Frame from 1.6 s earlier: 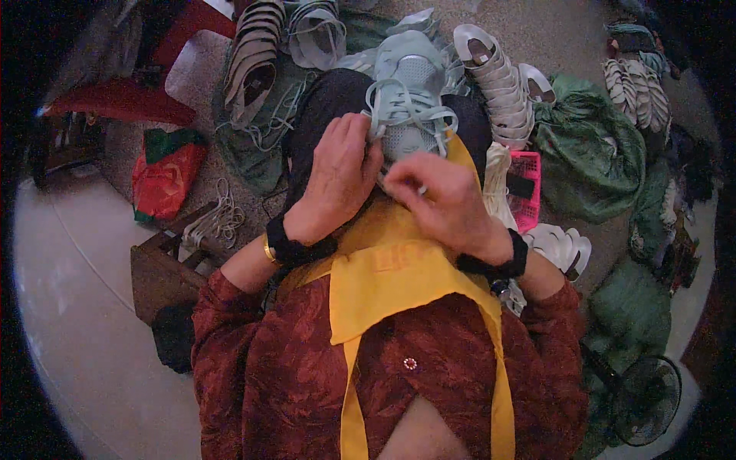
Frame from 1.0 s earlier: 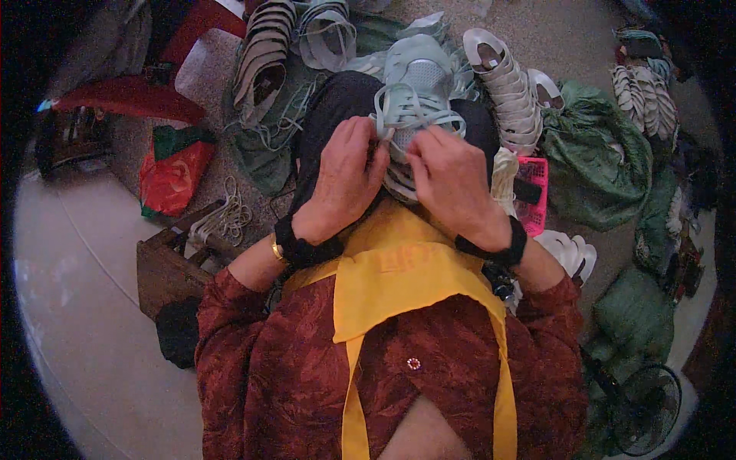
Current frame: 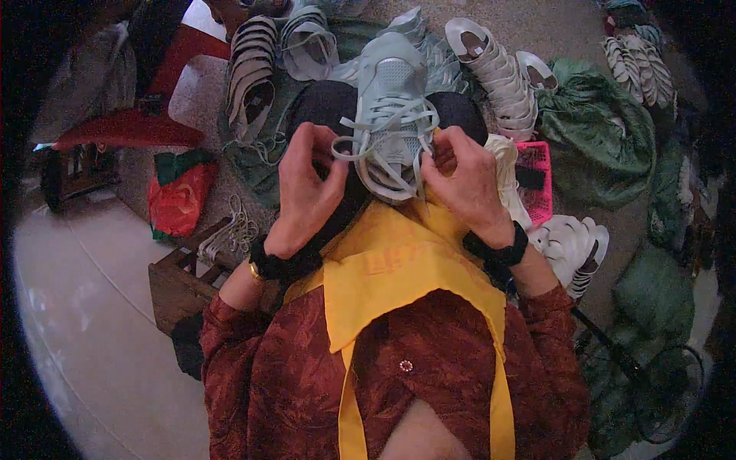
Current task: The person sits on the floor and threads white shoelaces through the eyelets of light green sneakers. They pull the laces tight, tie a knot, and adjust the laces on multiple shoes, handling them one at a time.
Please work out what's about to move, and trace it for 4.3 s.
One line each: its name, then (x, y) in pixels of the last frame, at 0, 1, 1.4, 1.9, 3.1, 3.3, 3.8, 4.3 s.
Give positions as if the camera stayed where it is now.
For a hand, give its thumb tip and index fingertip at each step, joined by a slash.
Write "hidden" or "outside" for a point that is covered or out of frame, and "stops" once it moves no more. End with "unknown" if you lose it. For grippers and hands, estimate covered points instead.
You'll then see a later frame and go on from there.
light green sneaker upper: (391, 113) (324, 116) (335, 56) (289, 3) (378, 88) (362, 90) (397, 95) hidden
light green sneaker upper: hidden (396, 102) (416, 107) (542, 156) (456, 105) (420, 117) (487, 115) (415, 118)
pale shoelace: (385, 124) (287, 121) (274, 60) outside (368, 90) (348, 92) (393, 97) (348, 102)
left hand: (341, 150)/(333, 144) (323, 189)/(308, 157) (302, 162)/(256, 84) (259, 52)/(251, 17) (399, 175)/(420, 157) (395, 182)/(408, 159) (394, 186)/(415, 167) (364, 161)/(363, 149)
right hand: (428, 155)/(438, 142) (409, 184)/(406, 176) (406, 186)/(412, 166) (611, 203)/(607, 175) (480, 180)/(490, 156) (444, 200)/(453, 175) (498, 174)/(509, 156) (440, 202)/(447, 182)

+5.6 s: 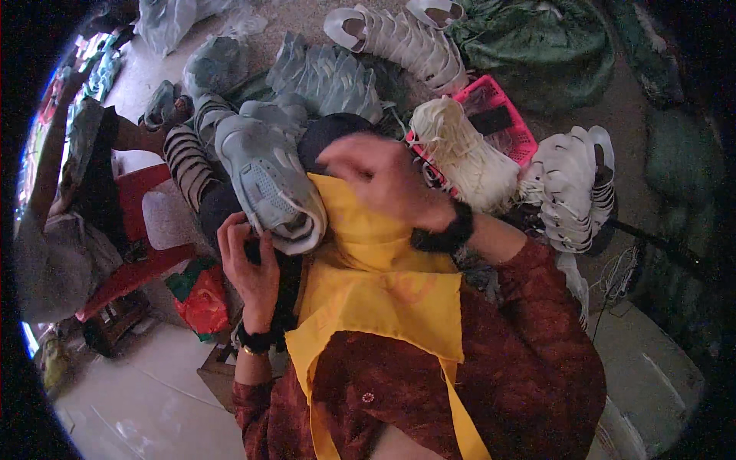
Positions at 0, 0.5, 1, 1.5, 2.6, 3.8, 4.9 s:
pale shoelace: hidden (393, 118) (386, 106) (379, 95) (351, 14) hidden (294, 215)
left hand: (264, 234)/(252, 228) (266, 237)/(253, 234) (261, 237)/(249, 229) (270, 181)/(256, 146) (80, 145)/(102, 79) (330, 215)/(328, 217) (297, 220)/(295, 225)
right hand: (341, 163)/(334, 151) (404, 146)/(401, 142) (411, 87)/(409, 93) (387, 86)/(373, 79) (550, 84)/(549, 72) (371, 161)/(356, 154) (310, 210)/(297, 201)

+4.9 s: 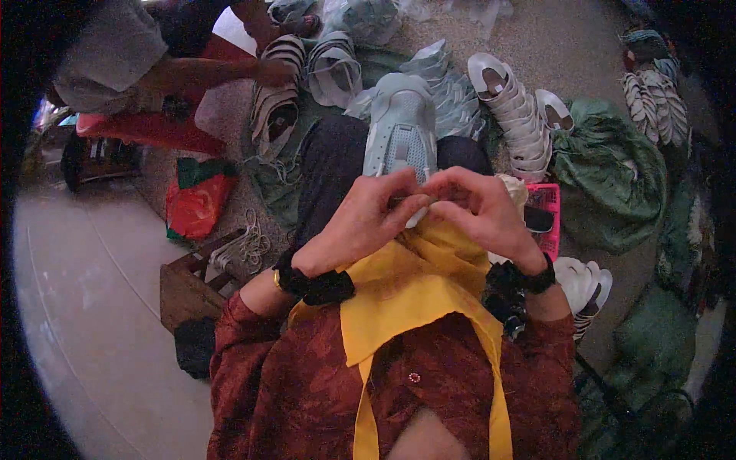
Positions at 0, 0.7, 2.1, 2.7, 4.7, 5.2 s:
light green sneaker upper: (401, 136) (400, 141) (404, 149) stops
pale shoelace: (421, 195) (404, 176) (409, 133) (409, 133) (387, 131) (389, 133)
left hand: (424, 202)/(413, 204) (388, 168)/(378, 154) (406, 134)/(386, 126) (405, 134)/(385, 129) (282, 135)/(280, 137) (312, 146)/(311, 138)
right hand: (438, 202)/(431, 187) (431, 178)/(432, 172) (430, 139)/(435, 140) (430, 134)/(433, 134) (440, 145)/(438, 134) (441, 146)/(439, 139)

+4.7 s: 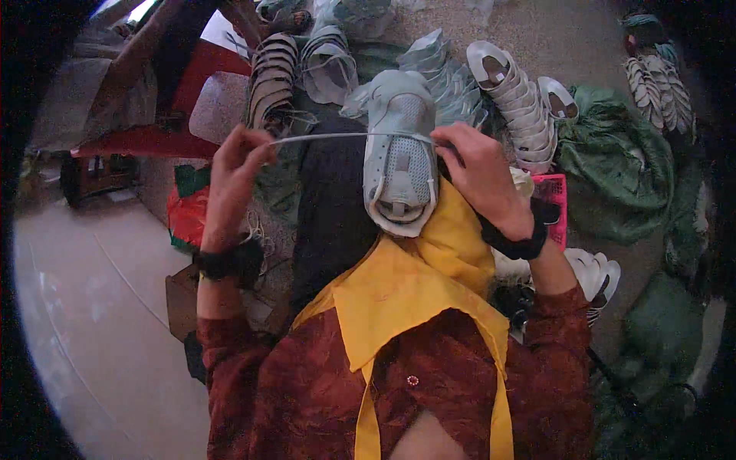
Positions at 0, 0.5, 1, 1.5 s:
left hand: (275, 145)/(273, 147) (308, 154)/(307, 145) (302, 158)/(299, 153) (188, 186)/(185, 184)
right hand: (441, 146)/(438, 135) (443, 146)/(440, 139) (468, 162)/(466, 156) (543, 188)/(540, 178)

